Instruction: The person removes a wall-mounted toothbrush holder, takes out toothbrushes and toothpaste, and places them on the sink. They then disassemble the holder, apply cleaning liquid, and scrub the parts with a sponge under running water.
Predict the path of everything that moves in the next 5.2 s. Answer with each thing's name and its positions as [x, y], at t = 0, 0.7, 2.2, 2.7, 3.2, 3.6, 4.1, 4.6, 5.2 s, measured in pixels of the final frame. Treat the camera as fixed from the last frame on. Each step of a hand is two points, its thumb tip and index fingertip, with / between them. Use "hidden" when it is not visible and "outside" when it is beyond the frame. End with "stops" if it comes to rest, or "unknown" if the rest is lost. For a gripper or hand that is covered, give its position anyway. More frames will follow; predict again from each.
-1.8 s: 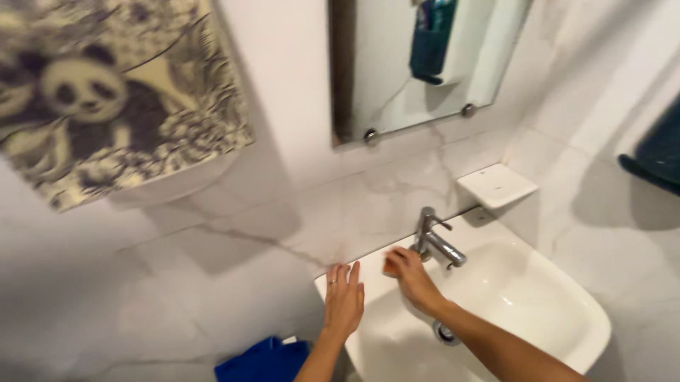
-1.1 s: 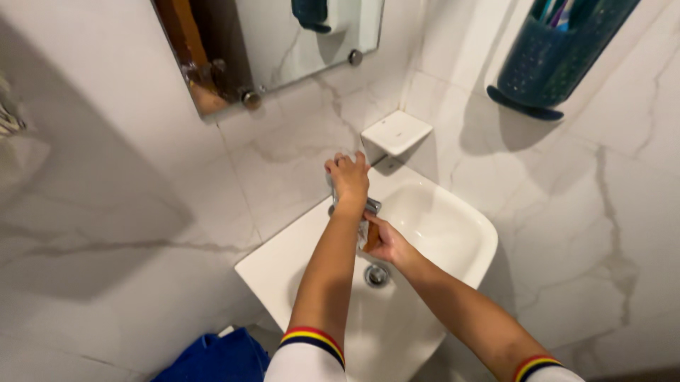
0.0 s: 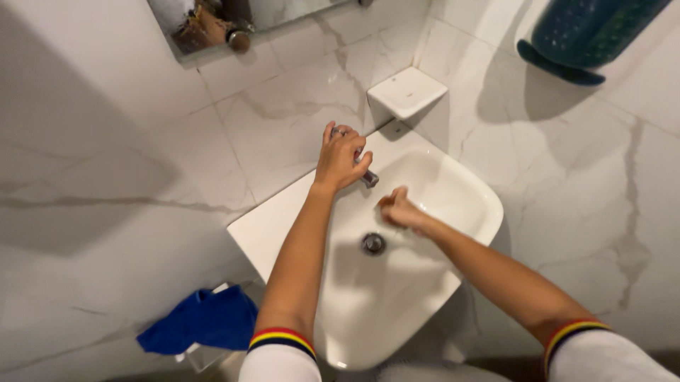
orange sponge: [388, 210] [281, 202] hidden [307, 199] stops
chrome faucet handle: [340, 133] [346, 129] [360, 132] stops
purple foot file: hidden hidden outside outside outside [435, 91] [442, 92] [456, 93] [426, 100]
flat white rectangular piece: hidden hidden outside outside outside [460, 75] [455, 85] [426, 78] [452, 70]
left hand: [368, 154]/[355, 158] [375, 147]/[369, 149] [538, 72]/[499, 56] [485, 85]/[459, 70] [471, 87]/[467, 85] [431, 101]/[428, 105] [422, 96]/[412, 97] [405, 88]/[388, 86] [386, 78]/[367, 87]
right hand: [382, 211]/[391, 196] [272, 223]/[269, 202] outside outside unknown

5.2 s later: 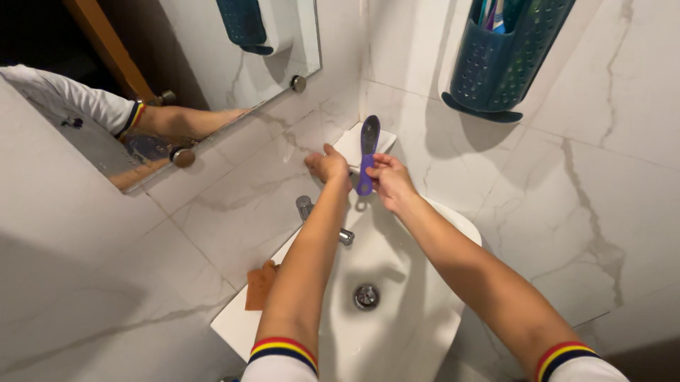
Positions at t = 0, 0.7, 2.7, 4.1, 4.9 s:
white and teal toothbrush holder: [501, 53] [501, 53] [457, 20] [424, 226] [432, 232]
purple foot file: [368, 155] [376, 190] stops
blue and purple toothbrushes: [456, 6] [456, 6] [456, 6] [456, 6] [426, 237]
left hand: [328, 145]/[316, 156] [390, 109]/[364, 99] [459, 144]/[394, 123] [414, 264]/[378, 266] [426, 253]/[407, 235]
right hand: [370, 170]/[374, 157] [404, 77]/[408, 79] unknown

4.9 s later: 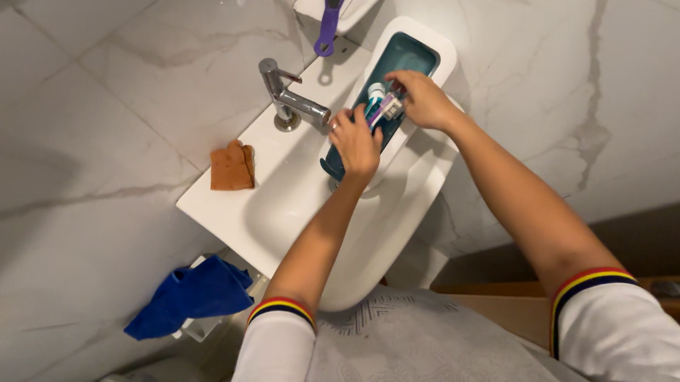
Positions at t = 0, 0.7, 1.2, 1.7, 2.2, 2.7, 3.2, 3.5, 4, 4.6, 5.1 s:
white and teal toothbrush holder: [391, 104] [396, 137] [378, 150] stops
teal toothpaste tube: [374, 101] [402, 123] [469, 66] [360, 130] [354, 156] [362, 144] hidden hidden hidden [368, 81] [330, 65]
blue and purple toothbrushes: [382, 110] [422, 84] [453, 64] [326, 157] [310, 187] [350, 191] [348, 182] [339, 182] [317, 187] [296, 211] [272, 158]
left hand: [379, 130]/[361, 108] [393, 117]/[392, 107] [439, 77]/[438, 54] [339, 135]/[339, 119] [335, 166]/[332, 151] [366, 177]/[360, 166] [368, 165]/[360, 137] [364, 156]/[355, 132] [348, 142]/[341, 128] [295, 166]/[302, 171] [272, 136]/[267, 126]
right hand: [409, 97]/[388, 78] [408, 95]/[412, 84] [479, 89]/[469, 72] [356, 155]/[351, 131] [343, 171]/[365, 125] [385, 117]/[365, 129] [387, 118]/[375, 143] [377, 104]/[373, 131] [356, 105]/[342, 132] [413, 24]/[389, 47] [344, 34]/[351, 35]

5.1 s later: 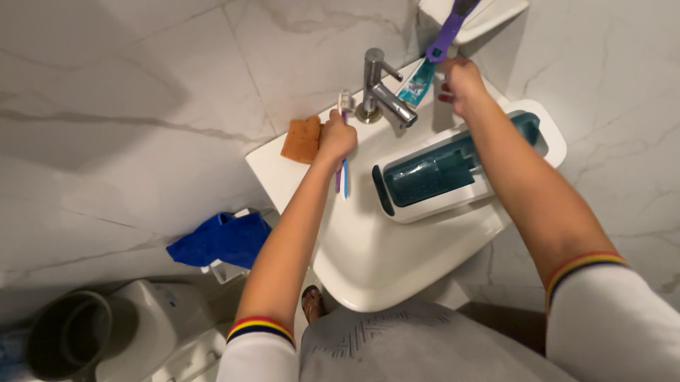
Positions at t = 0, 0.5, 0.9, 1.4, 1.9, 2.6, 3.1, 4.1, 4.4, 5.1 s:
white and teal toothbrush holder: [465, 163] [465, 163] [465, 163] [465, 163] [469, 152] [462, 152] [457, 143] [463, 157] [464, 165] [477, 160]
blue and purple toothbrushes: [343, 146] [321, 132] [350, 148] [348, 138] [346, 126] stops
green and lilac toothbrushes: [472, 161] [472, 161] [472, 161] [469, 168] [489, 157] [439, 84] [420, 75] [412, 87] stops
left hand: [344, 129]/[342, 119] [354, 106]/[358, 95] [355, 126]/[347, 106] [355, 115]/[357, 109] [401, 167]/[398, 151] [391, 159]/[395, 151] [398, 157]/[401, 148] [391, 197]/[399, 159] [392, 220]/[394, 165] [418, 213]/[405, 165]
right hand: [442, 60]/[447, 62] [470, 128]/[472, 116] [496, 158]/[493, 143] [473, 181]/[462, 161] [518, 158]/[501, 140] [476, 92]/[471, 69] [456, 49]/[464, 38] [443, 161]/[457, 160] [446, 158]/[471, 163] [467, 163]/[485, 164]

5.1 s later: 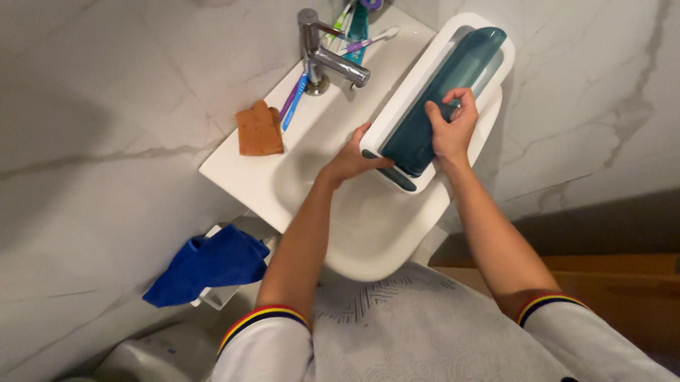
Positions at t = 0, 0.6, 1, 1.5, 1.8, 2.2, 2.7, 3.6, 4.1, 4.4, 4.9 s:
white and teal toothbrush holder: [438, 103] [427, 100] [422, 96] [416, 90] [416, 97] [402, 115] [388, 106] [409, 157] [410, 105] [406, 71] [399, 63]
left hand: [390, 169]/[364, 121] [394, 177]/[361, 139] [381, 173]/[347, 130] [363, 174]/[349, 131] [351, 160]/[349, 128] [346, 174]/[337, 130] [344, 172]/[336, 133] [353, 168]/[344, 151] [357, 157]/[340, 135] [363, 130]/[347, 108] [453, 78]/[439, 54]
right hand: [426, 104]/[444, 101] [427, 122]/[457, 104] [413, 120]/[452, 91] [365, 160]/[364, 116] [351, 190]/[338, 158] [341, 226]/[330, 186] [343, 233]/[335, 195] [379, 229]/[366, 192] [441, 41]/[442, 30] outside/[465, 1] [429, 31]/outside

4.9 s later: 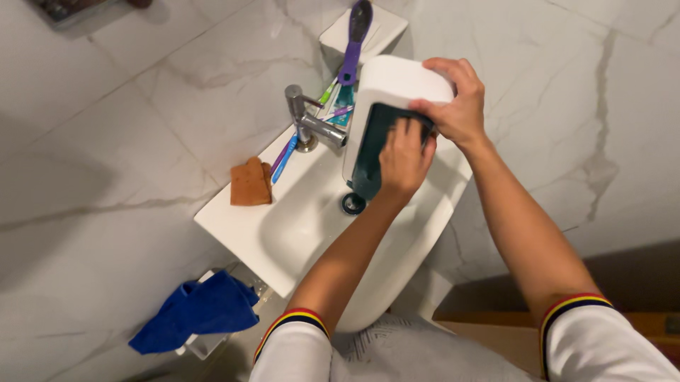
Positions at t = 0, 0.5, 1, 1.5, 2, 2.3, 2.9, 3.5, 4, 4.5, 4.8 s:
white and teal toothbrush holder: [391, 125] [388, 154] [380, 206] [366, 216] [371, 216] [370, 212] [373, 212] [385, 200] [390, 155] [386, 163] [388, 163]
left hand: [433, 137]/[420, 120] [431, 130]/[416, 122] [402, 146]/[397, 148] [378, 151]/[380, 148] [393, 149]/[397, 148] [393, 146]/[398, 148] [391, 144]/[395, 150] [414, 141]/[416, 132] [438, 154]/[404, 125] [430, 160]/[377, 128] [414, 155]/[383, 128]
right hand: [408, 103]/[431, 67] [436, 89]/[437, 101] [412, 131]/[418, 131] [393, 155]/[394, 156] [395, 155]/[402, 148] [393, 154]/[401, 148] [395, 154]/[400, 151] [419, 135]/[418, 136] [424, 115]/[429, 98] [428, 123]/[429, 104] [432, 124]/[433, 106]

